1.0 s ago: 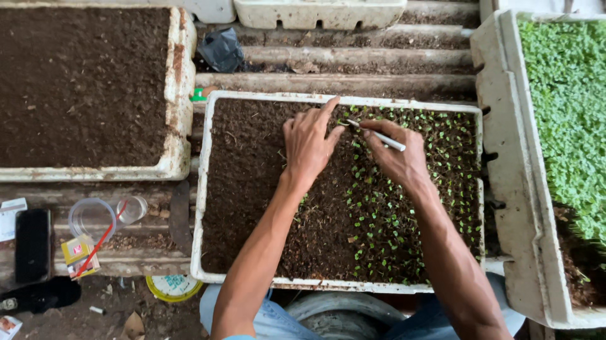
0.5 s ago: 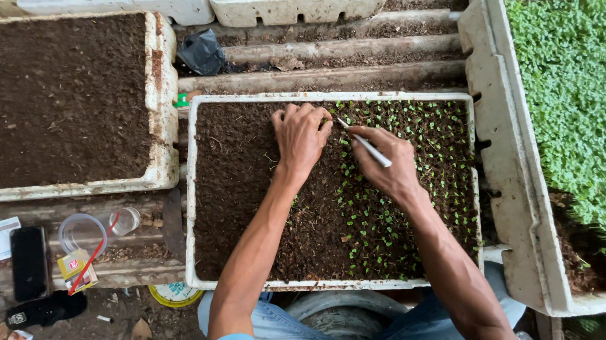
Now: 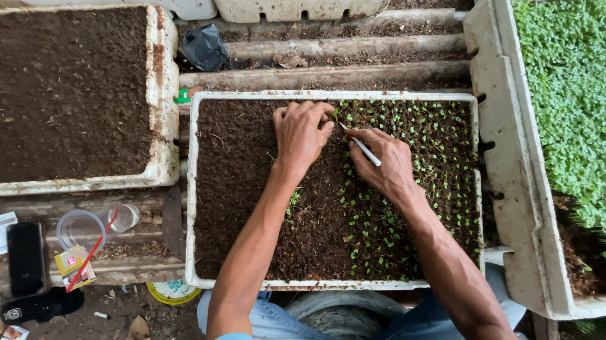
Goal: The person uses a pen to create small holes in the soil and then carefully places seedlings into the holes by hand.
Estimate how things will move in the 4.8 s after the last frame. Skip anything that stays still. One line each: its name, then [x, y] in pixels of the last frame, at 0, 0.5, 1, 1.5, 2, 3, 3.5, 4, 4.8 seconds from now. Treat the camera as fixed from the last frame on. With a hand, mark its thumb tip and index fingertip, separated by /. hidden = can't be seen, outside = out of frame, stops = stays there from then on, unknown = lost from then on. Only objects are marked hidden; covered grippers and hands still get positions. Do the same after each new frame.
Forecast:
white pen: [361, 145] [353, 141] [345, 124] [386, 114] [354, 111] [393, 126] [364, 153] [360, 151] [356, 127]
small thin-stemmed seedling: hidden hidden [273, 163] [274, 163] [271, 164] [338, 129] hidden hidden hidden
left hand: [328, 122]/[329, 114] [308, 124]/[312, 119] [254, 149]/[263, 143] [267, 161]/[271, 158] [262, 156]/[265, 155] [330, 130]/[330, 129] [330, 132]/[331, 128] [321, 119]/[320, 113] [256, 157]/[262, 150]
right hand: [352, 144]/[347, 134] [346, 138]/[343, 135] [338, 135]/[338, 131] [362, 126]/[359, 122] [344, 120]/[345, 121] [379, 121]/[373, 119] [355, 152]/[350, 140] [355, 147]/[350, 141] [339, 132]/[338, 130]

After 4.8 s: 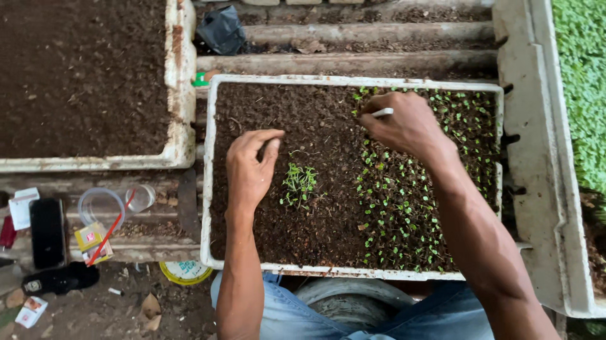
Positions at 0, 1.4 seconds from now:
left hand: [277, 141]/[284, 134] [305, 144]/[306, 140]

